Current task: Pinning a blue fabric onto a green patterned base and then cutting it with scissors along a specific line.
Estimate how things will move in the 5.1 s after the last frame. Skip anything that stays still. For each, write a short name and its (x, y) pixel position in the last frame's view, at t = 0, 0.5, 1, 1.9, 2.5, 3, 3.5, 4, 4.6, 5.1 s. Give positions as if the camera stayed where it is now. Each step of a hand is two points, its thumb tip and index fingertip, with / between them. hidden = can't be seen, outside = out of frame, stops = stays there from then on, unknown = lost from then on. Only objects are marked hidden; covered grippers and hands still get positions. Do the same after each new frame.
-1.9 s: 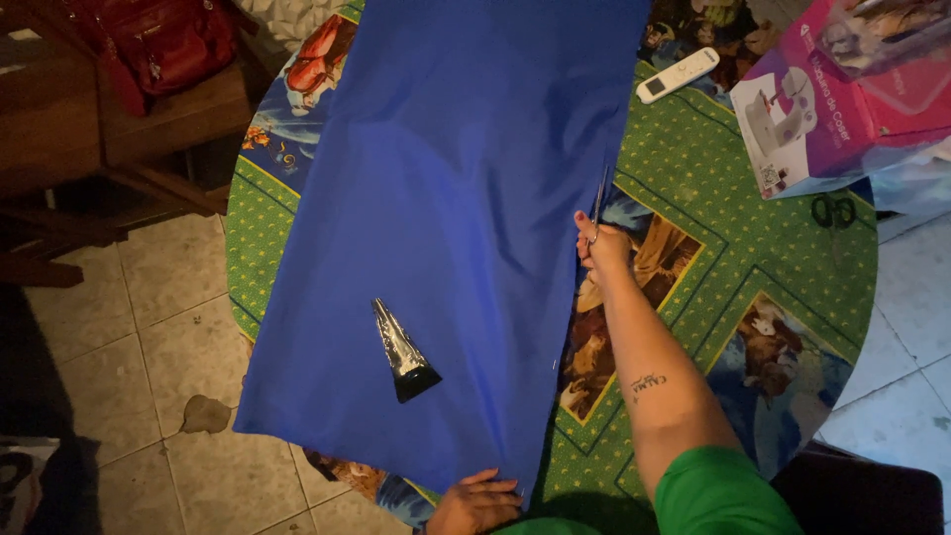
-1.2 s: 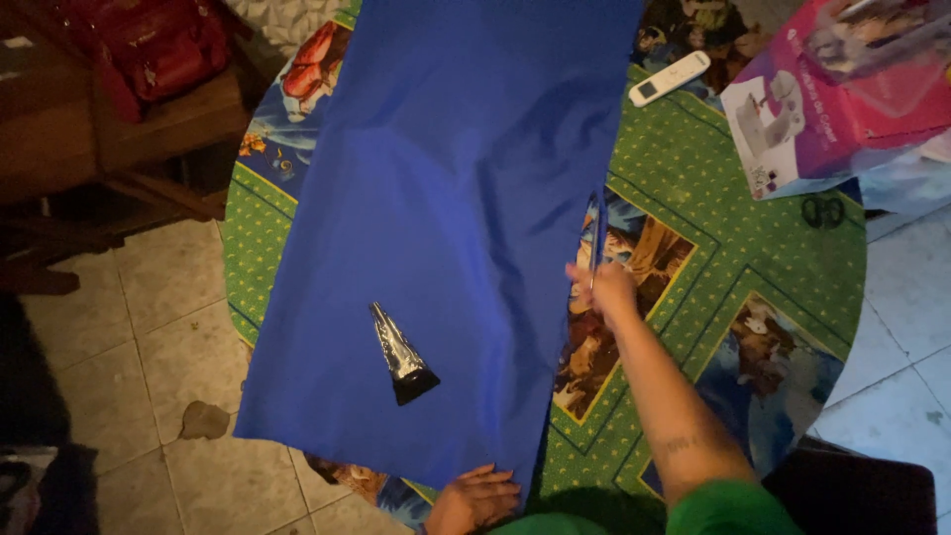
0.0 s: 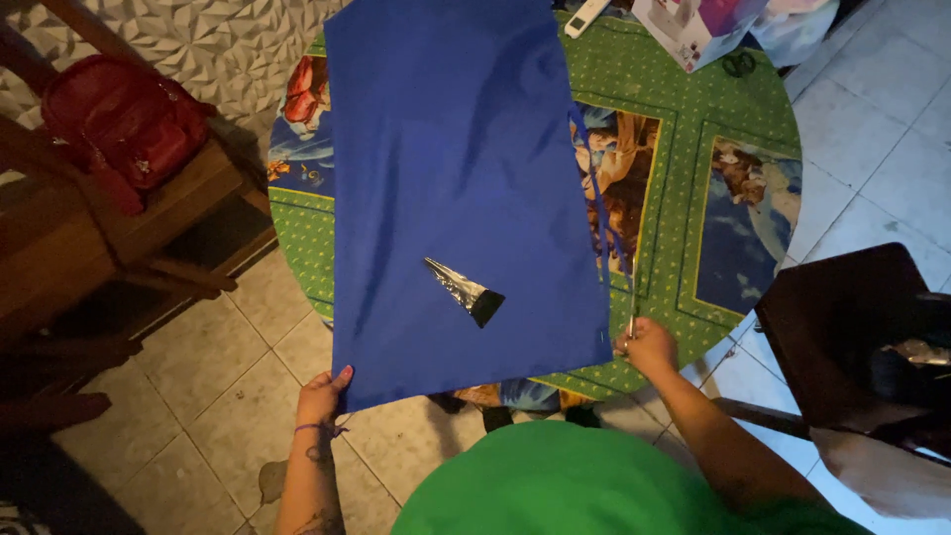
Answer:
blue fabric: (458, 186) (456, 197) (453, 183) (457, 187) (450, 219) (445, 268) (436, 230) (431, 200) (436, 171) (428, 179)
silver metal scissors: (633, 309) (472, 311) (576, 265) (598, 292) (634, 344) (608, 422) (635, 393) (609, 315) (594, 270) (581, 255)
black glossy scissor sheath: (467, 294) (461, 304) (579, 225) (668, 227) stops
left hand: (358, 364)/(353, 373) (371, 384)/(365, 391) (358, 377)/(352, 379) (355, 341)/(351, 354) (328, 383)/(330, 384) (370, 491)/(357, 505) (442, 384)/(404, 362) (546, 301)/(514, 255) (583, 284)/(568, 232) (571, 281)/(575, 276)
right hand: (615, 344)/(626, 334) (502, 329)/(492, 305) (597, 261)/(595, 270) (592, 332)/(610, 320) (617, 371)/(628, 361) (625, 437)/(622, 438) (620, 423)/(629, 420) (590, 339)/(602, 338) (584, 293)/(591, 293) (573, 277)/(579, 279)

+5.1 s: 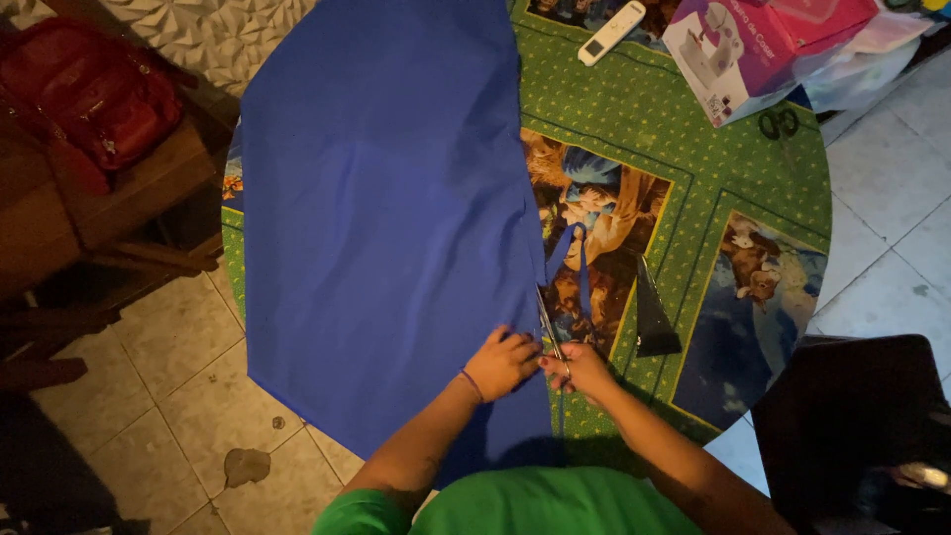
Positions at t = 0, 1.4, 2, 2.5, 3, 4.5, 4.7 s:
silver metal scissors: (553, 333) (549, 323) (541, 307) (543, 308) (541, 301) (540, 281) (538, 280)
left hand: (535, 366)/(541, 360) (549, 387)/(548, 388) stops
right hand: (539, 360)/(547, 358) (533, 347)/(542, 351) (520, 330)/(529, 340) (526, 330)/(537, 346) (522, 323)/(531, 337) (520, 302)/(530, 317) (518, 303)/(529, 318)

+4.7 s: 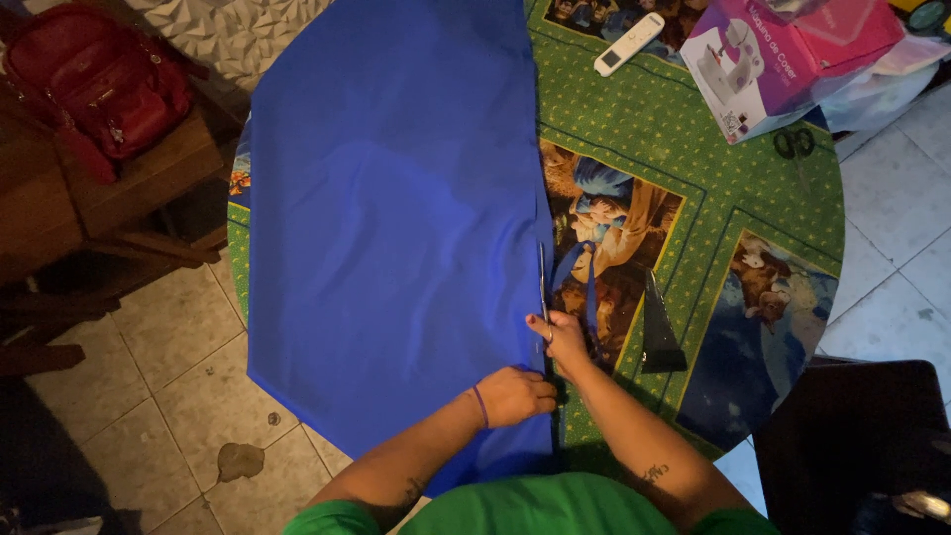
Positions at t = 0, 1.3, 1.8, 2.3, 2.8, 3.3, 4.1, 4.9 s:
silver metal scissors: (544, 293) (542, 277) (539, 259) (539, 259) (539, 238) (537, 236) (537, 218) (536, 210)
right hand: (523, 315)/(533, 330) (524, 297)/(530, 310) (521, 280)/(529, 292) (519, 284)/(527, 295) (522, 259)/(524, 267) (520, 257)/(526, 270) (521, 238)/(527, 252) (517, 233)/(531, 248)

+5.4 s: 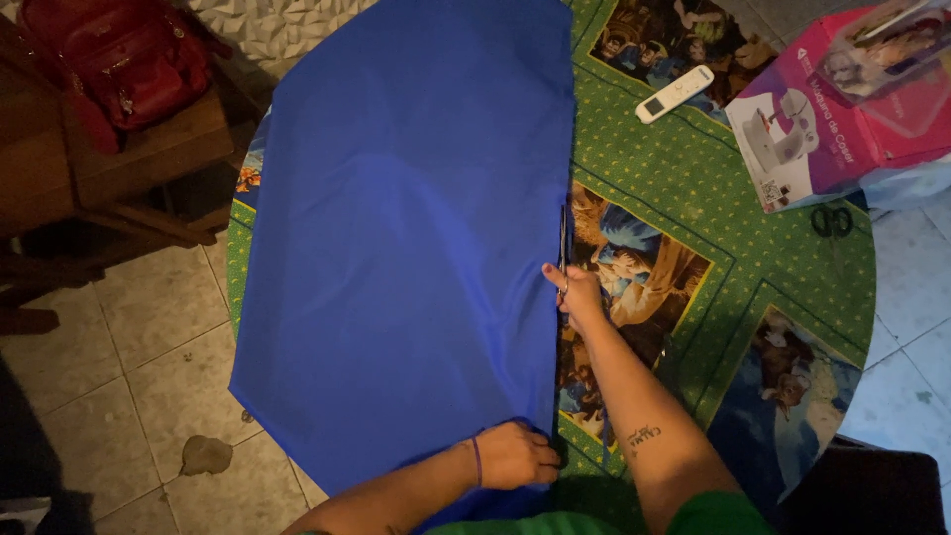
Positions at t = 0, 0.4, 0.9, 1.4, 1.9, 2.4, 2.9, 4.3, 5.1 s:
silver metal scissors: (563, 253) (563, 271) (563, 241) (563, 231) (564, 232) (562, 231) (563, 242) (562, 232) (560, 214)
right hand: (543, 264)/(561, 287) (541, 282)/(547, 303) (539, 249)/(558, 270) (541, 240)/(549, 262) (542, 244)/(550, 263) (543, 243)/(551, 265) (545, 252)/(555, 271) (542, 244)/(558, 269) (538, 224)/(566, 250)

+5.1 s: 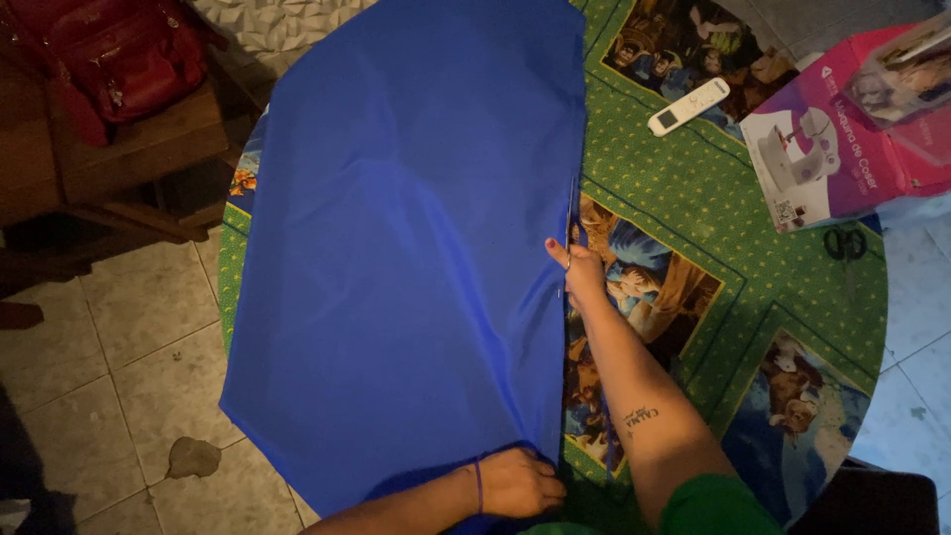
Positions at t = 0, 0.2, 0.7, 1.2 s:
right hand: (547, 238)/(575, 265) (548, 236)/(565, 261) (546, 244)/(557, 260) (551, 233)/(562, 251)

